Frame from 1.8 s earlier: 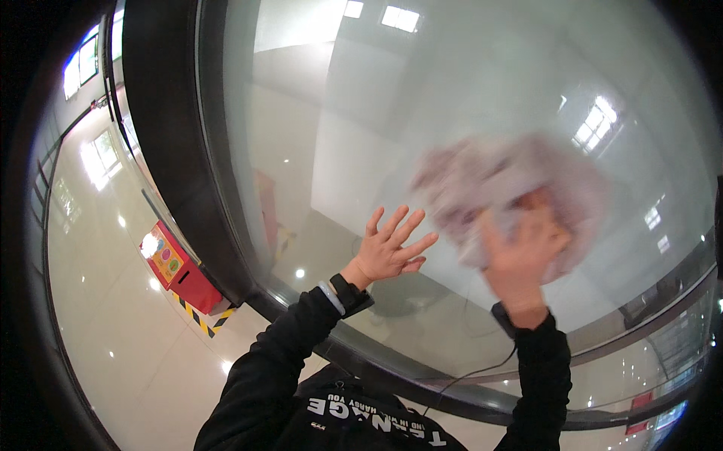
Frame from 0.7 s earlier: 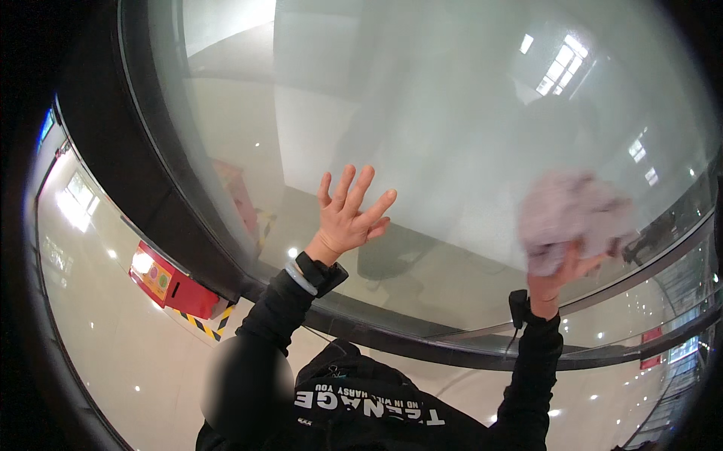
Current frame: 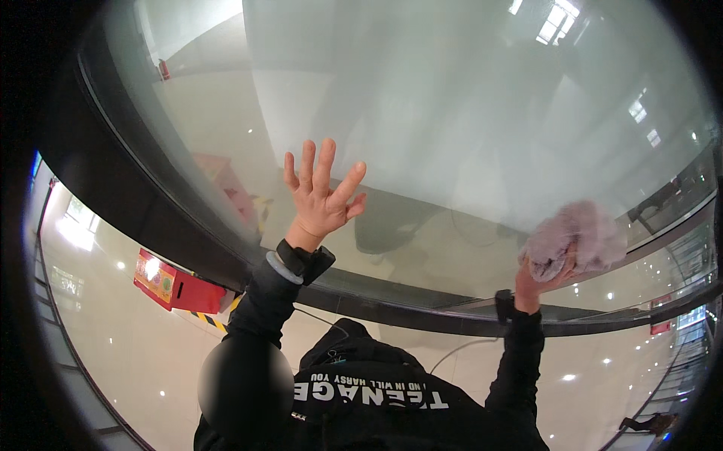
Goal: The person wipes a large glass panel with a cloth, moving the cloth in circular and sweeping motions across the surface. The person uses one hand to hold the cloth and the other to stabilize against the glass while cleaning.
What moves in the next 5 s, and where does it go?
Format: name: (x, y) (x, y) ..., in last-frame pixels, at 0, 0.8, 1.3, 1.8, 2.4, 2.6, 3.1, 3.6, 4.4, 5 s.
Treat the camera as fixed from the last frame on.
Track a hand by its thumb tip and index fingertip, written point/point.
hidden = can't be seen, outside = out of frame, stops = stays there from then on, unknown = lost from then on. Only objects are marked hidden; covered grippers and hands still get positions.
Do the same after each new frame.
pinkish-gray cleaning cloth: (574, 239) (516, 290) (607, 267) (552, 242) (527, 186) (402, 156) (314, 188) (327, 183) (206, 148) (149, 160)
left hand: (362, 189)/(365, 161) (353, 190)/(348, 161) (350, 193)/(346, 165) (356, 193)/(359, 165) (354, 201)/(351, 172) (329, 256)/(313, 246) (332, 244)/(289, 202) (360, 213)/(342, 188) (221, 166)/(193, 148) (141, 149)/(139, 136)
right hand: (526, 255)/(553, 242) (519, 275)/(528, 277) (589, 255)/(602, 257) (492, 230)/(535, 237) (463, 207)/(504, 188) (358, 188)/(358, 162) (313, 238)/(296, 214) (478, 210)/(485, 181) (452, 194)/(498, 170) (452, 191)/(503, 172)

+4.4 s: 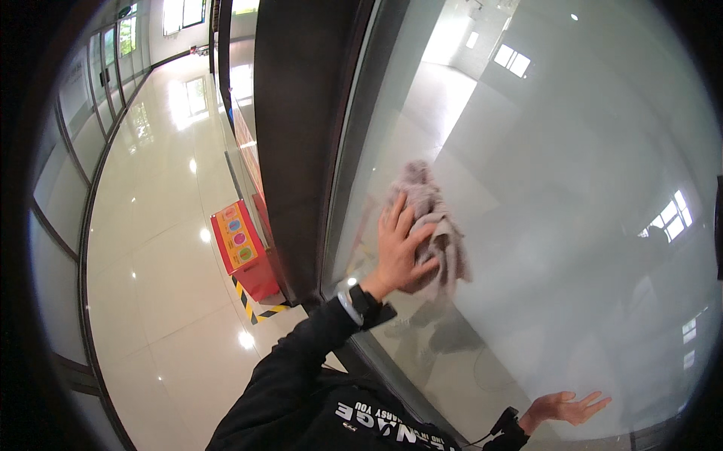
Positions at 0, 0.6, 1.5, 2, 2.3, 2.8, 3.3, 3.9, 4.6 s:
pinkish-gray cleaning cloth: (429, 228) (356, 174) outside (496, 172) (369, 76) (381, 139) (408, 190) (351, 182) (385, 181)
left hand: (427, 251)/(422, 219) (357, 156)/(359, 140) outside (489, 177)/(500, 167) (376, 67)/(364, 51) (381, 148)/(369, 123) (404, 204)/(403, 177) (360, 174)/(355, 157) (393, 207)/(388, 184)

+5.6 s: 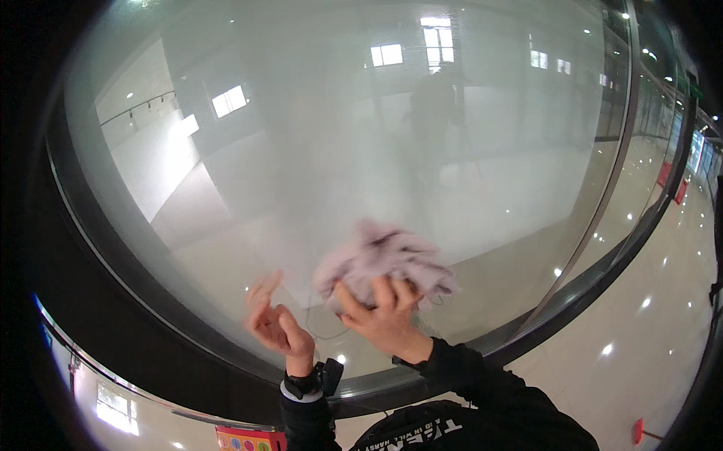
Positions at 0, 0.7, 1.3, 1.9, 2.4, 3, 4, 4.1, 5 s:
pinkish-gray cleaning cloth: (384, 265) (573, 188) (616, 165) (629, 84) (630, 58) (620, 35) (598, 172) (603, 170) (586, 232)
left hand: (282, 306)/(262, 293) (337, 306)/(311, 285) (399, 295)/(414, 275) (427, 290)/(426, 267) (427, 288)/(427, 267) (435, 287)/(432, 266) (428, 283)/(423, 261) (428, 283)/(425, 261) (438, 274)/(429, 256)
right hand: (345, 310)/(340, 288) (537, 187)/(567, 170) (605, 156)/(623, 150) (600, 73)/(623, 57) (607, 40)/(629, 34) (591, 31)/(609, 10) (574, 184)/(595, 155) (585, 184)/(604, 157) (588, 220)/(596, 220)

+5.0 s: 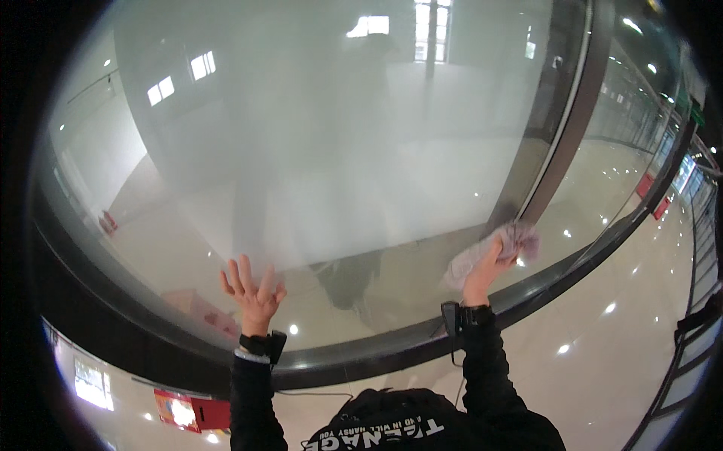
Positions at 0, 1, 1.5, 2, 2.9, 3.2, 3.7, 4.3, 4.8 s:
pinkish-gray cleaning cloth: (495, 251) (392, 289) (485, 243) (483, 230) (410, 216) (533, 118) (440, 137) (408, 76) outside
right hand: (496, 240)/(515, 239) (387, 300)/(387, 285) (451, 250)/(482, 240) (463, 231)/(488, 219) (396, 235)/(393, 216) (503, 111)/(549, 86) (420, 164)/(424, 137) (379, 128)/(367, 93) outside

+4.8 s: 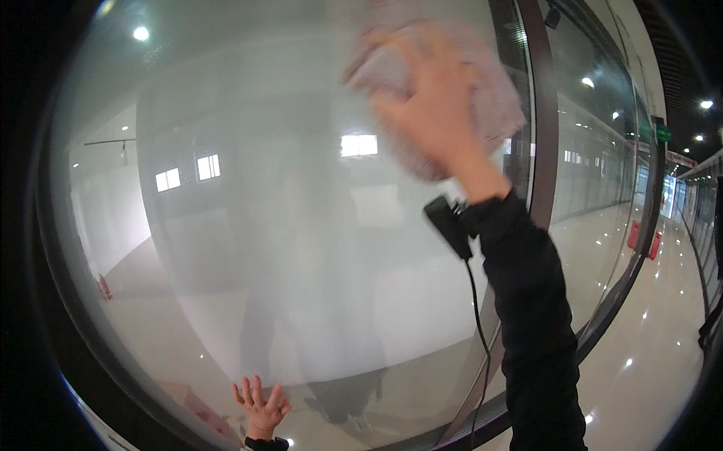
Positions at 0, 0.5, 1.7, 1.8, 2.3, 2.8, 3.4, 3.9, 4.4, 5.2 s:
pinkish-gray cleaning cloth: (438, 96) (513, 105) (526, 196) (528, 200) (525, 227) (505, 240) (474, 360) (406, 390) (370, 416) (386, 406)
left hand: (285, 399)/(277, 381) (287, 401)/(278, 382) (277, 393)/(271, 375) (277, 393)/(270, 376) (274, 389)/(264, 370) (273, 387)/(263, 367) (279, 390)/(268, 370) (289, 387)/(283, 369) stops
right hand: (383, 102)/(386, 50) (481, 99)/(502, 65) (502, 208)/(526, 176) (506, 208)/(532, 182) (494, 239)/(514, 211) (481, 260)/(503, 227) (468, 357)/(482, 351) (400, 398)/(403, 378) (365, 428)/(353, 412) (381, 417)/(373, 396)

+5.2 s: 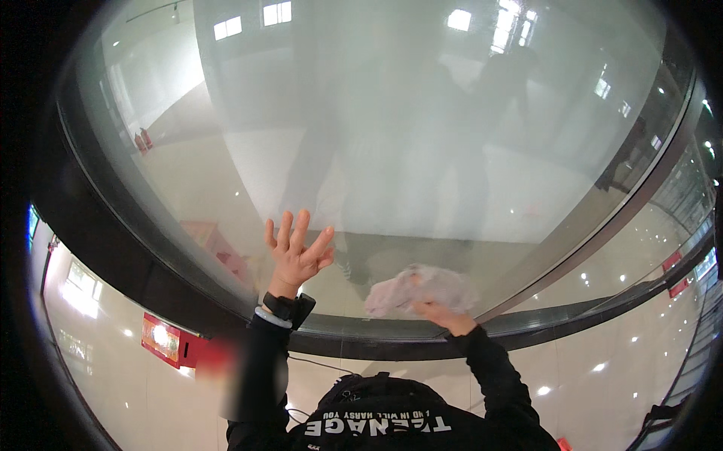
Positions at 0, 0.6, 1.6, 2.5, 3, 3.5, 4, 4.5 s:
pinkish-gray cleaning cloth: (420, 292) (408, 275) (429, 244) (443, 237) (388, 148) (212, 48) (137, 29) (94, 162)
left hand: (329, 245)/(333, 226) (324, 247)/(323, 226) (323, 251)/(321, 229) (325, 251)/(329, 232) (332, 254)/(339, 236) (258, 262)/(262, 242) (202, 256)/(200, 235) (189, 262)/(182, 237)
right hand: (411, 303)/(411, 277) (393, 284)/(390, 259) (410, 262)/(408, 244) (427, 247)/(430, 228) (357, 204)/(330, 170) (192, 104)/(162, 59) unknown

